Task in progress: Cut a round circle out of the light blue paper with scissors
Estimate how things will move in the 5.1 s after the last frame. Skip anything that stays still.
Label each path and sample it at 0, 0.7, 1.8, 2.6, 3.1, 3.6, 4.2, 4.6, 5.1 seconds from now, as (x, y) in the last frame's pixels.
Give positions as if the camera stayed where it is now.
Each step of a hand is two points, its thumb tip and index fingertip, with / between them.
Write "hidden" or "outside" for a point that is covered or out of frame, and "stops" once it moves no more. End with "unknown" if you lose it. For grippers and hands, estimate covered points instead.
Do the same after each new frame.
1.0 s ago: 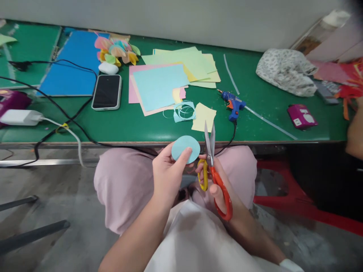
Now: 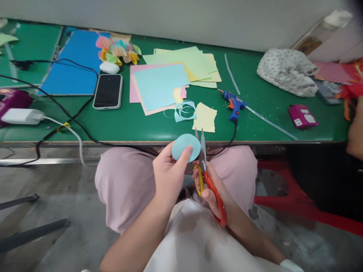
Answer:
left hand: (193, 145)/(188, 145) (192, 146)/(188, 144) (190, 146)/(185, 142) (189, 143)/(183, 139) (187, 143)/(180, 134) (191, 144)/(183, 135) stops
right hand: (204, 191)/(192, 168) (204, 192)/(193, 169) (203, 190)/(193, 168) (203, 192)/(193, 171) (204, 193)/(194, 174) (209, 199)/(192, 167) (206, 196)/(193, 171) stops

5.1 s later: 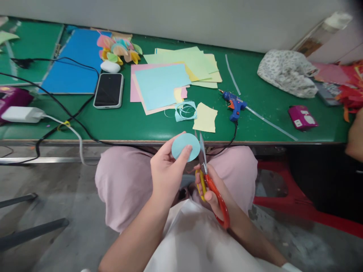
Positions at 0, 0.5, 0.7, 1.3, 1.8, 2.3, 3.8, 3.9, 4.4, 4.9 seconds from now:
light blue paper circle: (186, 147) (186, 147) (186, 147) (185, 146) (183, 145) (182, 145) (178, 143) (180, 143) (201, 162) (209, 140)
scissors with red and yellow handles: (206, 175) (207, 175) (207, 176) (207, 177) (206, 176) (206, 177) (206, 179) (208, 178) (228, 151) (232, 140)
left hand: (192, 145)/(184, 136) (192, 144)/(185, 137) (192, 144)/(187, 141) (191, 144)/(184, 138) (189, 143)/(182, 134) (188, 142)/(180, 133) (184, 140)/(172, 129) (185, 140)/(173, 128) (208, 161)/(195, 133) (192, 133)/(183, 128)
right hand: (207, 196)/(194, 171) (209, 197)/(194, 169) (208, 194)/(194, 170) (207, 194)/(195, 173) (206, 195)/(195, 174) (206, 194)/(195, 176) (207, 197)/(196, 178) (210, 194)/(197, 176) (209, 159)/(212, 146) (214, 144)/(219, 136)

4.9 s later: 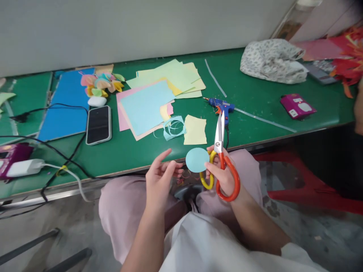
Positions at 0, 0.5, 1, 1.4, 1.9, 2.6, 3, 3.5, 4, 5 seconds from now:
light blue paper circle: (197, 159) (208, 168) (206, 170) (204, 176) (195, 173) (182, 173) (182, 173) (183, 172) (181, 172) (176, 172)
scissors with red and yellow handles: (221, 155) (229, 150) (231, 167) (234, 167) (230, 173) (207, 195) stops
left hand: (177, 158)/(171, 151) (210, 171)/(192, 142) (210, 171)/(186, 151) (211, 173)/(193, 155) (199, 168)/(191, 159) (183, 168)/(182, 168) (184, 168)/(182, 167) (184, 167)/(183, 167) (184, 167)/(180, 163) (180, 166)/(172, 160)
right hand: (203, 164)/(207, 152) (213, 160)/(217, 147) (213, 175)/(217, 162) (215, 175)/(221, 162) (220, 181)/(216, 166) (217, 232)/(193, 187) (211, 230)/(197, 195) (210, 225)/(202, 199) (211, 224)/(201, 197) (210, 221)/(194, 192)

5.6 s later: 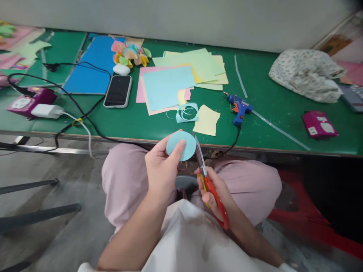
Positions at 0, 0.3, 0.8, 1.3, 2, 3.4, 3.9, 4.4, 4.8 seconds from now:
light blue paper circle: (181, 145) (180, 144) (178, 145) (177, 144) (176, 144) (182, 148) (187, 152) stops
scissors with red and yellow handles: (205, 178) (205, 178) (206, 179) (206, 180) (207, 182) (208, 184) (210, 181) stops
left hand: (186, 140)/(180, 132) (185, 139)/(178, 132) (183, 139)/(176, 131) (182, 137)/(175, 130) (181, 138)/(174, 129) (185, 142)/(179, 135) (194, 145)/(187, 138) (194, 143)/(187, 137) (192, 143)/(185, 136)
right hand: (205, 198)/(194, 175) (205, 199)/(194, 176) (206, 202)/(195, 178) (206, 204)/(195, 178) (207, 206)/(195, 180) (201, 182)/(194, 177) (200, 182)/(192, 172) unknown

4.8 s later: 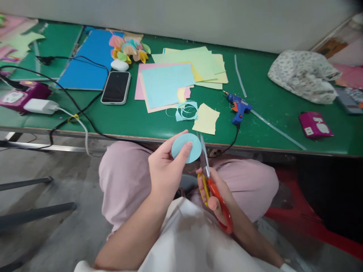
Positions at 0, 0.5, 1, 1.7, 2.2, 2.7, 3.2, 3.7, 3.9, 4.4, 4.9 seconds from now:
light blue paper circle: (186, 147) (185, 147) (182, 146) (179, 145) (184, 148) (186, 149) (201, 163) (203, 161) (205, 161) (206, 159) (200, 158)
scissors with red and yellow handles: (208, 179) (208, 180) (207, 180) (207, 181) (208, 181) (210, 180) (229, 158) (232, 158) (233, 156) (234, 155) (229, 162)
left hand: (192, 141)/(185, 134) (190, 140)/(183, 132) (188, 140)/(181, 132) (184, 138)/(175, 130) (191, 142)/(182, 130) (194, 143)/(186, 131) (211, 161)/(199, 134) (207, 156)/(196, 136) (213, 166)/(200, 138) (209, 158)/(196, 136) (207, 154)/(191, 133)

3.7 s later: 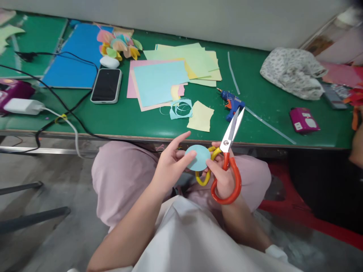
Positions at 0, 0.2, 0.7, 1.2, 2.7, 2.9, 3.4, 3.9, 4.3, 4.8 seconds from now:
light blue paper circle: (197, 158) (199, 158) (201, 157) (195, 155) (181, 151) stops
scissors with red and yellow handles: (225, 154) (227, 153) (228, 151) (222, 158) (200, 179) stops
left hand: (201, 153)/(191, 133) (207, 163)/(195, 136) (203, 155)/(190, 134) (201, 151)/(185, 131) (188, 147)/(169, 126) (190, 150)/(171, 127) stops
right hand: (205, 159)/(213, 147) (206, 157)/(216, 145) (207, 156)/(216, 145) (201, 163)/(211, 150) (200, 218)/(188, 169) (202, 215)/(187, 169) (200, 209)/(187, 167) (201, 210)/(188, 167) (201, 204)/(188, 169) (198, 201)/(189, 172)

